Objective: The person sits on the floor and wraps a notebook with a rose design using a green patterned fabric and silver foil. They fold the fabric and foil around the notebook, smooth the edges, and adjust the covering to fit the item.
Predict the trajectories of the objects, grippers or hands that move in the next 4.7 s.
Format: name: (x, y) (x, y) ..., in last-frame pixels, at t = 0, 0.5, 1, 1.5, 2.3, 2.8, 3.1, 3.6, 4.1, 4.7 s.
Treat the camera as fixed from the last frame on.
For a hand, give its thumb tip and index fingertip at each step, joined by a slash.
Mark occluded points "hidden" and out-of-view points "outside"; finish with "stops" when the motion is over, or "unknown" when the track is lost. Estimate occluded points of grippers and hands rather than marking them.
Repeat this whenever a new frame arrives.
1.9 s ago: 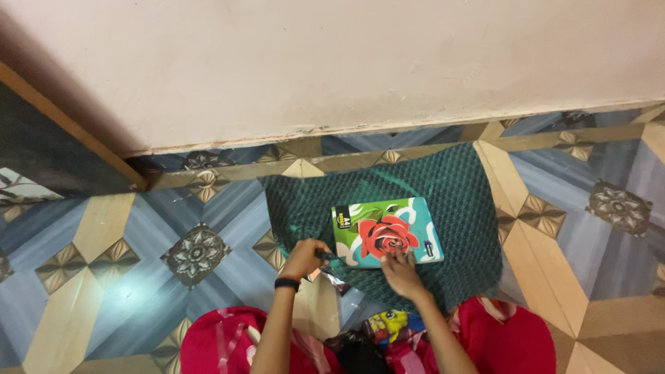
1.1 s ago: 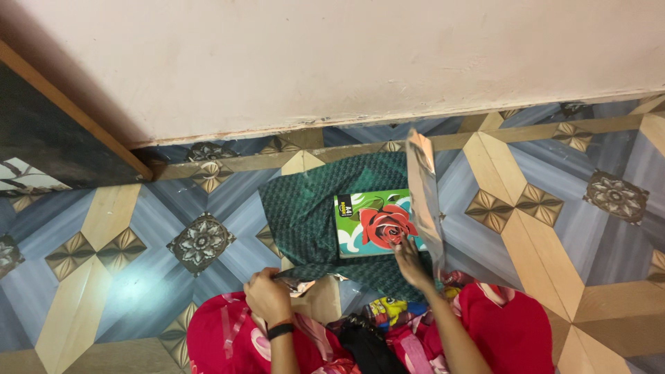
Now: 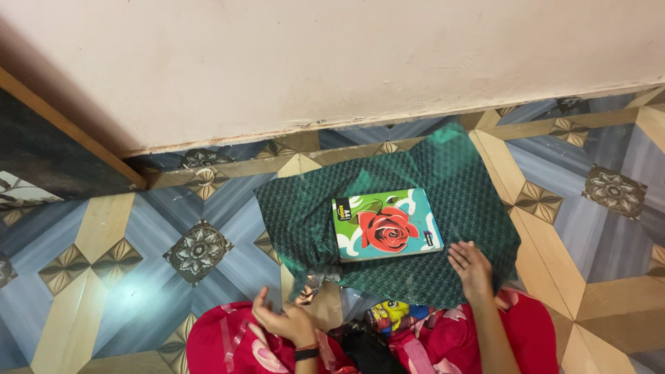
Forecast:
green patterned foil wrapping sheet: (384, 220) (356, 229) stops
clear tape strip: hidden (397, 270) (389, 269) (378, 270) (426, 257) (295, 308) (200, 345) (196, 336) (204, 331) (204, 331)
left hand: (283, 307)/(268, 293) (389, 289)/(383, 273) (377, 268)/(376, 266) (371, 268)/(370, 266) (379, 276)/(377, 271) (392, 287)/(390, 285) (391, 287)/(390, 284) (390, 286)/(389, 283) (389, 283)/(389, 281) (370, 277)/(373, 268)
right hand: (472, 243)/(459, 243) (410, 269)/(412, 266) (399, 273)/(402, 263) (395, 293)/(385, 270) (427, 257)/(425, 256) (199, 336)/(208, 333) (214, 363)/(218, 349) (196, 348)/(205, 343) (203, 369)/(220, 351) (382, 219)/(382, 212)

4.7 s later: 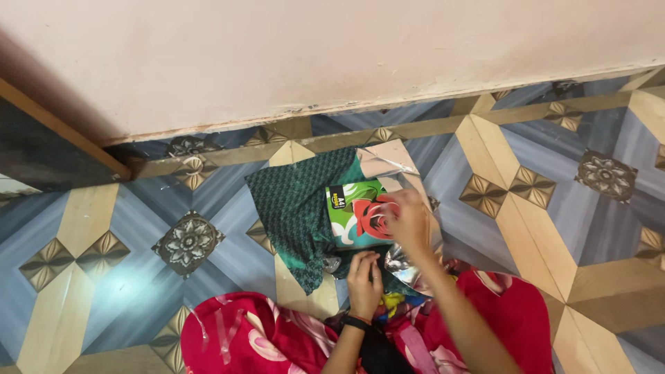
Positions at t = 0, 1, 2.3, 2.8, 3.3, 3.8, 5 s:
green patterned foil wrapping sheet: (343, 216) (355, 212) (358, 217) (361, 216) (351, 222) (347, 220) (353, 222)
left hand: (373, 265)/(376, 256) (409, 189)/(408, 202) (416, 207)/(409, 214) (395, 259)/(393, 246) (397, 296)/(396, 291) (272, 326)/(271, 324) (360, 288)/(353, 288)
right hand: (385, 207)/(385, 199) (422, 200)/(422, 202) (512, 200)/(502, 203) (420, 271)/(410, 259) (402, 286)/(403, 282) (401, 272)/(391, 274) (367, 286)/(376, 268)

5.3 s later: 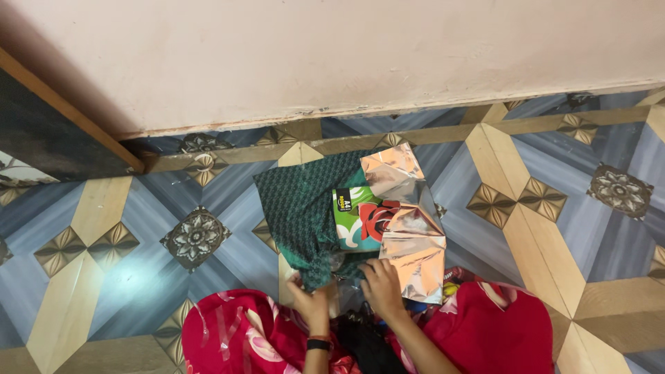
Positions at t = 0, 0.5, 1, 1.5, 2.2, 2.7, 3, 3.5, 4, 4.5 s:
green patterned foil wrapping sheet: (351, 222) (357, 220) (365, 220) (363, 219) (345, 248) (343, 256) (345, 246) (345, 240) stops
left hand: (317, 280)/(299, 273) (314, 264)/(318, 256) (313, 218)/(317, 233) (301, 191)/(295, 208) (316, 286)/(324, 296) (364, 333)/(369, 322) (345, 300)/(349, 300) (348, 298)/(354, 283) (363, 297)/(357, 290) (360, 288)/(356, 289)
right hand: (362, 281)/(360, 266) (395, 257)/(398, 260) (404, 250)/(404, 257) (431, 257)/(429, 257) (400, 306)/(398, 282) (404, 310)/(385, 298) (383, 304)/(378, 296) (381, 296)/(383, 293) (379, 292)/(383, 287) (376, 299)/(378, 270)

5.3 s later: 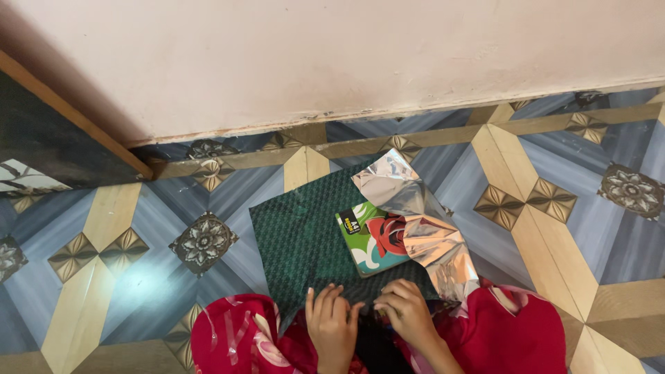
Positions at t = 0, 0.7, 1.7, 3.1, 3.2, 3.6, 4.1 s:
notebook with rose cover: (375, 238) (375, 238) (372, 231) (377, 220) (377, 219) (371, 217) (383, 215)
green patterned foil wrapping sheet: (353, 241) (356, 239) (352, 239) (375, 227) (375, 228) (367, 228) (369, 228)
left hand: (361, 304)/(348, 303) (364, 306)/(366, 300) (329, 311)/(337, 294) (329, 280)/(333, 270) (331, 282)/(333, 274) (360, 293)/(355, 284) (359, 290)/(347, 273)
right hand: (378, 306)/(380, 302) (386, 307)/(381, 301) (389, 267)/(386, 250) (423, 256)/(441, 243) (414, 259)/(438, 241) (412, 257)/(418, 230) (434, 246)/(437, 221)

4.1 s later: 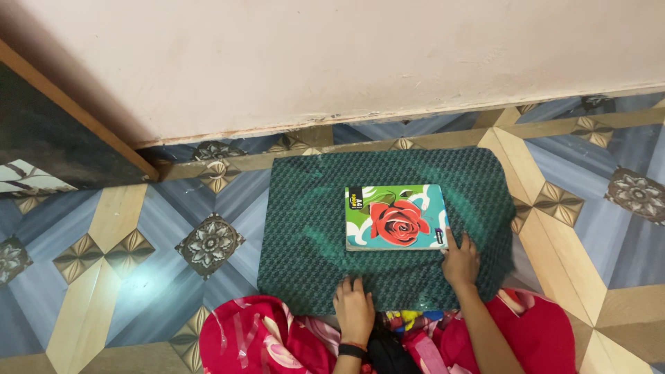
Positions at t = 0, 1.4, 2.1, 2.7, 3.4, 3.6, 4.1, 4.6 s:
notebook with rose cover: (397, 218) (409, 215) (427, 216) (423, 264) (343, 223) stops
green patterned foil wrapping sheet: (384, 231) (411, 224) stops
left hand: (369, 294)/(358, 277) (369, 310)/(370, 287) (379, 309)/(376, 286) (364, 279)/(367, 272) (314, 234)/(308, 237) (317, 233)/(311, 237) (295, 247)/(282, 237) (308, 248)/(305, 246)
right hand: (443, 251)/(447, 227) (433, 238)/(463, 226) (466, 223)/(471, 219) (475, 229)/(476, 219) (423, 287)/(430, 266) (419, 299)/(429, 265) stops

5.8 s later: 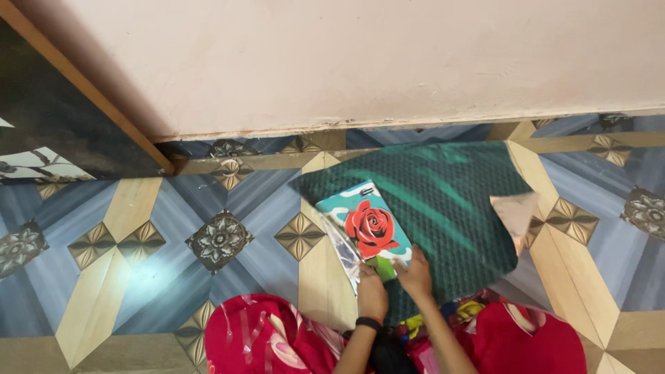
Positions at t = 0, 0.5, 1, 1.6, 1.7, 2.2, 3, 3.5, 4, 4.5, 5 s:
notebook with rose cover: (367, 229) (352, 241) (375, 267) (396, 261) stops
green patterned foil wrapping sheet: (416, 223) (366, 201) (376, 220) (388, 218) (390, 218) (403, 201) (415, 189) (411, 190) (413, 196) (419, 226) (395, 247)
left hand: (373, 280)/(359, 261) (374, 283)/(375, 270) (413, 318)/(408, 291) (402, 300)/(409, 279) (385, 270)/(389, 259) (341, 181)/(335, 171) (318, 187)/(319, 185) (330, 158)/(326, 157) (345, 205)/(346, 203) (379, 293)/(385, 290) (383, 302)/(387, 294)
right hand: (394, 261)/(413, 243) (395, 256)/(389, 225) (425, 270)/(412, 239) (419, 303)/(418, 283) (418, 307)/(417, 286) (413, 290)/(419, 286) (413, 282)/(422, 275) (408, 283)/(418, 275) (409, 280)/(418, 279) (428, 265)/(428, 268) (405, 212)/(437, 203)

